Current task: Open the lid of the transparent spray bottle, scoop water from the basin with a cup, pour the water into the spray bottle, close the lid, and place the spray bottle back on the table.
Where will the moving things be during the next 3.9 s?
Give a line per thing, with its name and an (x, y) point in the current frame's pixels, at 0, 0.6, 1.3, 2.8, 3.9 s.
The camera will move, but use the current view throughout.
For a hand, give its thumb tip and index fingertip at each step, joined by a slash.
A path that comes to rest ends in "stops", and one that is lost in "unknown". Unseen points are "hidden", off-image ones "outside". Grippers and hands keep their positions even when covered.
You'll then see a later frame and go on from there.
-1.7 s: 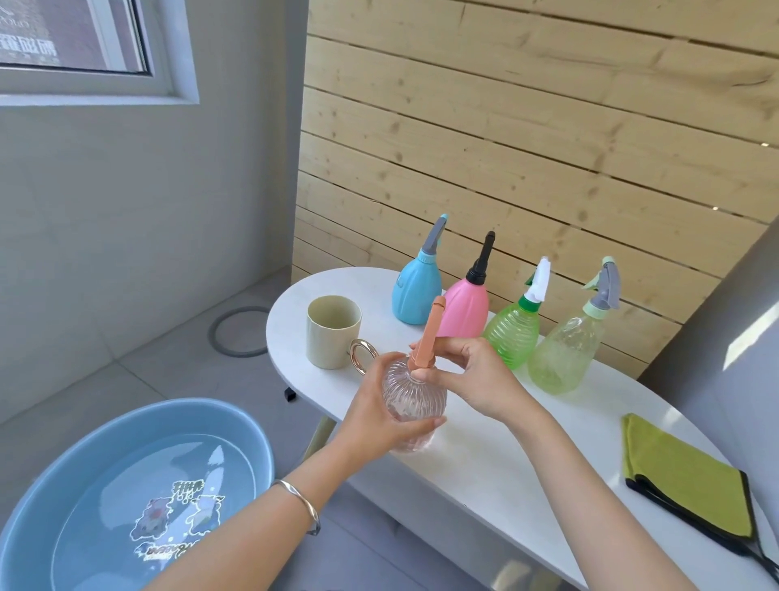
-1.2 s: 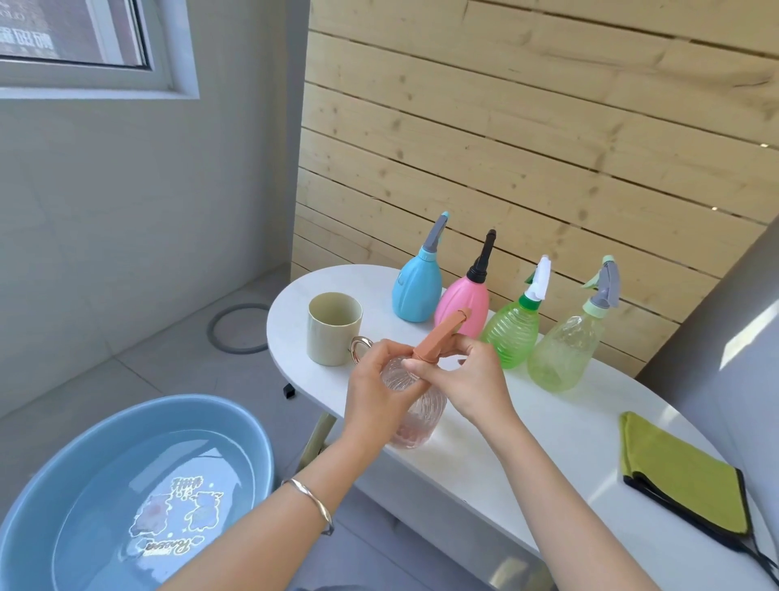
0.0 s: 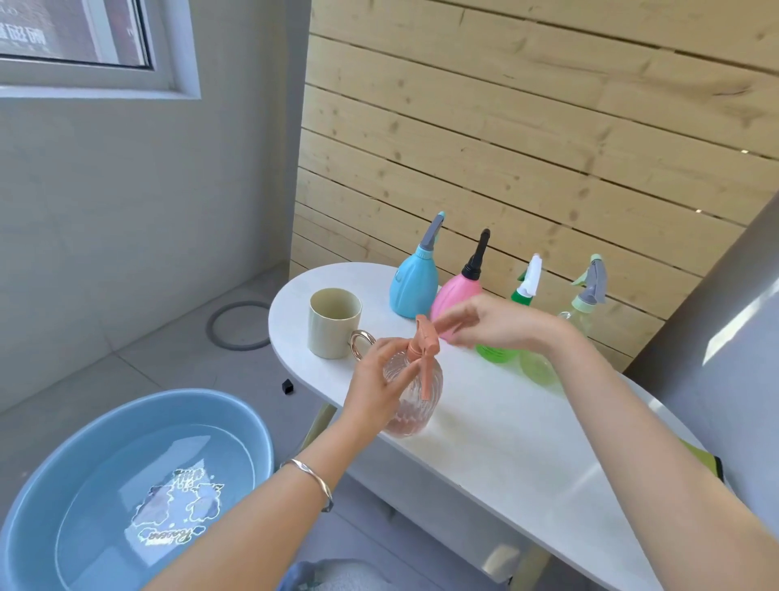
orange spray head: (425, 341) (415, 336) (410, 330) (416, 330) (418, 327)
left hand: (418, 359)/(421, 347) (424, 364)/(411, 351) (427, 356)/(422, 340) (435, 408)/(407, 344) (436, 404)/(408, 348)
right hand: (447, 337)/(425, 332) (410, 351)/(421, 343) (412, 353)/(441, 335) (411, 363)/(409, 341) (408, 357)/(411, 337)

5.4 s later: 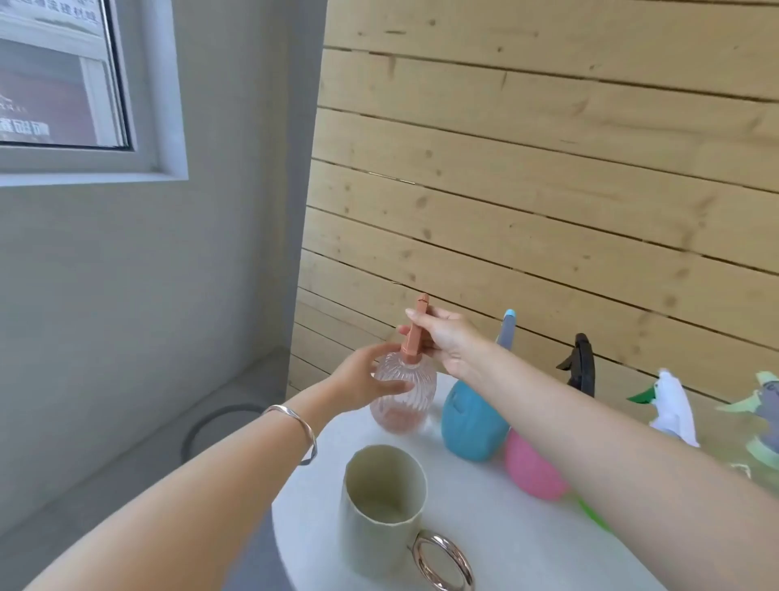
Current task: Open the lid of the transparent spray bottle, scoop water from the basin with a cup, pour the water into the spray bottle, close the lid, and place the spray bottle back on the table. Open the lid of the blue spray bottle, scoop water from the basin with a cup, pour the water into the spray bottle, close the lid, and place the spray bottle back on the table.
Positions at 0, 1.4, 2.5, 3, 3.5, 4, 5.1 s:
transparent ribbed spray bottle: (403, 391) (421, 393) stops
orange spray head: (415, 330) (443, 330) stops
blue spray bottle: (475, 419) (494, 385) (549, 515) outside (639, 523) outside outside
grey and blue spray head: (506, 331) (525, 302) outside outside outside outside outside
cream cup with metallic handle: (382, 508) (382, 508) (382, 508) (382, 508) (382, 508) (382, 508) (392, 491)
left hand: (415, 385)/(405, 345) (455, 362)/(424, 306) outside/(516, 395) outside/(642, 416) outside/(583, 393) outside/(451, 528) outside
right hand: (403, 313)/(407, 311) (496, 323)/(529, 299) (705, 283)/(608, 324) outside/(671, 328) outside/(698, 338) outside (452, 530)/(455, 561)

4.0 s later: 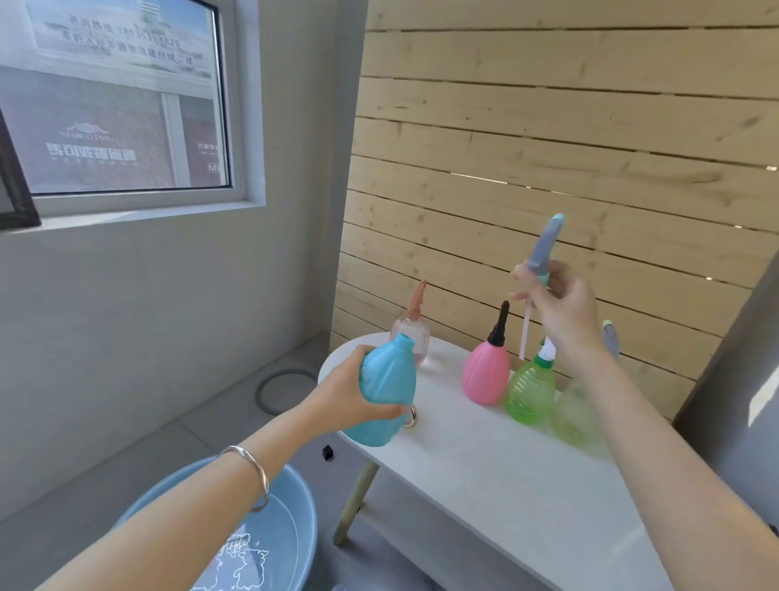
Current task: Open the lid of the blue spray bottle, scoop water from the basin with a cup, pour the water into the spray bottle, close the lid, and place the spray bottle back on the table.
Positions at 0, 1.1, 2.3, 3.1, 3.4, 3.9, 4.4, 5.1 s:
blue spray bottle: (382, 392) (347, 418) (166, 535) (169, 558) (158, 557) (161, 556) (198, 559) (201, 558)
grey and blue spray head: (544, 250) (467, 431) hidden hidden hidden hidden hidden hidden
cream cup with metallic handle: (411, 417) (384, 385) (261, 522) (250, 556) (236, 565) (240, 516) (252, 509) (249, 509)
left hand: (409, 408)/(387, 352) (371, 443)/(348, 385) (189, 521)/(166, 499) (191, 550)/(164, 523) (179, 545)/(154, 524) (180, 543)/(157, 520) (211, 561)/(189, 528) (216, 561)/(191, 526)
right hand: (521, 264)/(525, 267) (408, 391)/(409, 407) (252, 496)/(268, 505) (230, 545)/(244, 547) (219, 555)/(233, 559) (252, 490)/(262, 509) (262, 477)/(264, 494) (247, 476)/(257, 492)

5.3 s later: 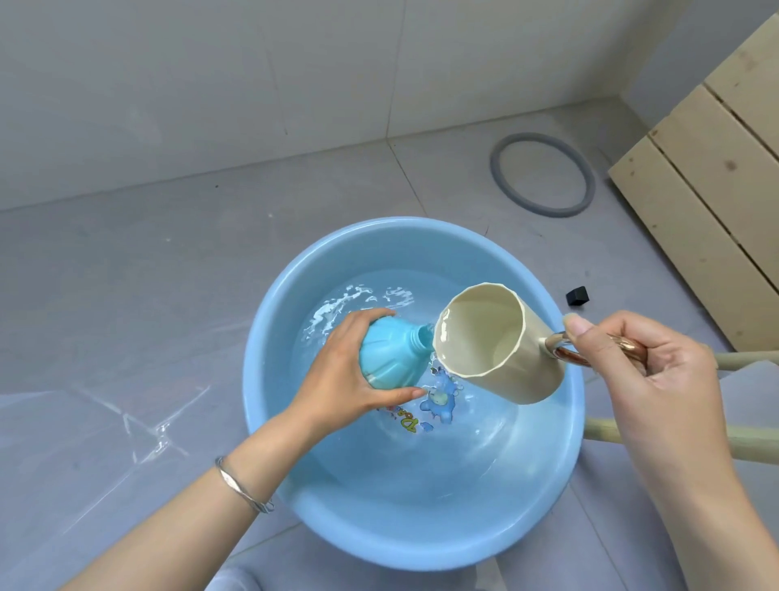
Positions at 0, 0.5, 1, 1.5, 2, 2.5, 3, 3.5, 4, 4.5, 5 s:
blue spray bottle: (393, 352) (393, 351) (394, 352) (395, 354) (398, 355) (396, 354) (396, 353) (393, 352) (383, 347) (378, 347) (360, 332)
cream cup with metallic handle: (497, 342) (504, 338) (510, 333) (510, 328) (512, 321) (506, 314) (492, 304) (491, 294) (469, 378) (455, 381) (416, 382)
left hand: (425, 395)/(398, 315) (426, 392)/(398, 313) (428, 394)/(399, 316) (431, 395)/(402, 317) (433, 394)/(403, 317) (432, 394)/(401, 317) (431, 392)/(400, 317) (431, 391)/(398, 317) (421, 379)/(387, 318) (419, 372)/(382, 318) (399, 343)/(360, 298)
right hand: (572, 316)/(589, 368) (568, 305)/(588, 354) (577, 308)/(578, 348) (572, 305)/(578, 345) (554, 304)/(583, 351) (534, 301)/(566, 346) (493, 310)/(526, 352) (491, 314)/(521, 351) (497, 346)/(512, 379) (448, 378)/(469, 392) (451, 360)/(467, 397)

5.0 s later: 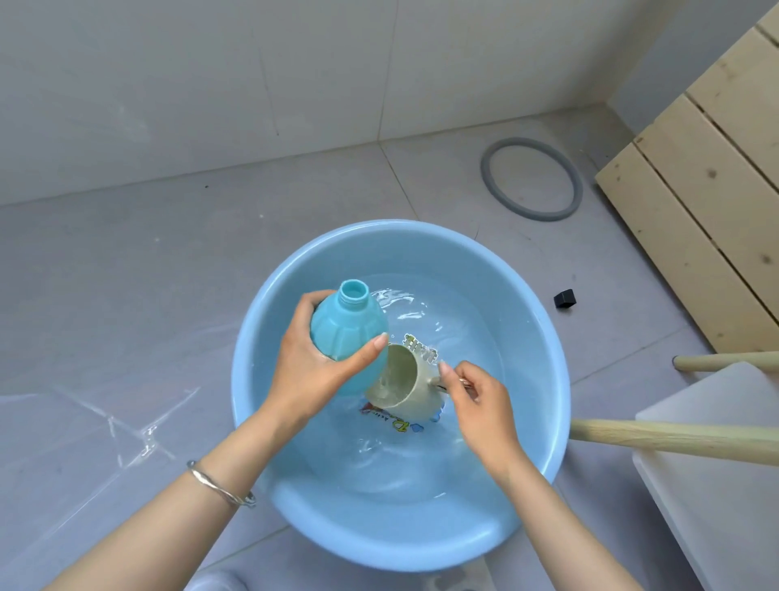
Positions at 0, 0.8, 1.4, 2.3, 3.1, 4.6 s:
blue spray bottle: (349, 334) (381, 352) (387, 353) stops
cream cup with metallic handle: (405, 384) (480, 331) (484, 331) (502, 317) (514, 302) (475, 292)
left hand: (389, 345)/(350, 300) (419, 382)/(387, 320) (423, 386)/(392, 321) (422, 387)/(390, 325) stops
right hand: (440, 362)/(455, 398) (577, 310)/(584, 375) (560, 300)/(565, 358) (576, 279)/(578, 333) (568, 278)/(590, 337) (470, 318)/(503, 355)

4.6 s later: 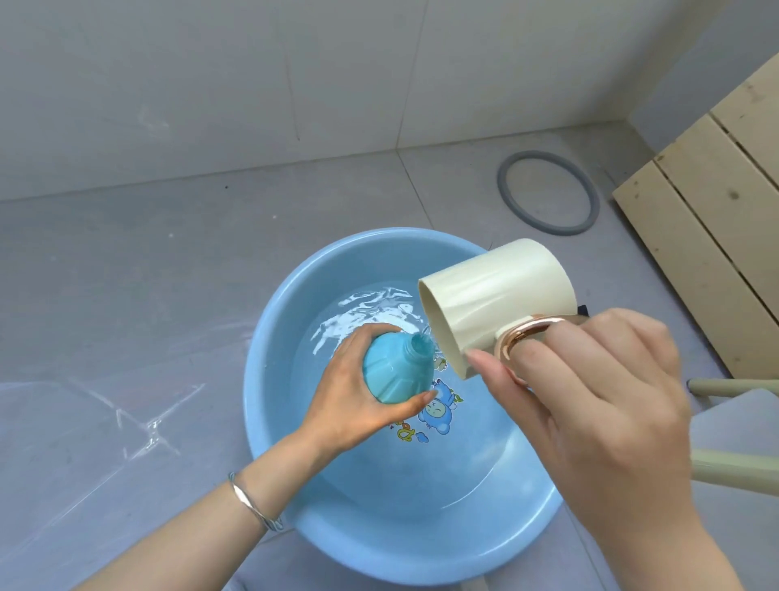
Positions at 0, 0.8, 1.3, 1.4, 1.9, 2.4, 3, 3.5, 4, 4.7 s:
blue spray bottle: (398, 367) (393, 368) (391, 368) (390, 367) (395, 366) (396, 367) (395, 368) (394, 368) (394, 363) (421, 348)
cream cup with metallic handle: (497, 307) (483, 378) (460, 384) (462, 375) (491, 324) (500, 317) (516, 296) (515, 288) (503, 297) (456, 354)
left hand: (435, 394)/(403, 336) (430, 395)/(399, 336) (428, 396)/(397, 337) (428, 395)/(397, 339) (433, 395)/(401, 336) (436, 396)/(403, 335) (434, 395)/(400, 337) (433, 394)/(399, 335) (432, 390)/(399, 331) (465, 380)/(429, 313)
right hand: (491, 332)/(523, 372) (483, 370)/(501, 395) (489, 369)/(504, 406) (516, 364)/(522, 404) (580, 323)/(584, 371) (538, 316)/(557, 355) (548, 306)/(567, 348) (520, 319)/(556, 355) (548, 325)/(558, 358) (490, 392)/(475, 397)

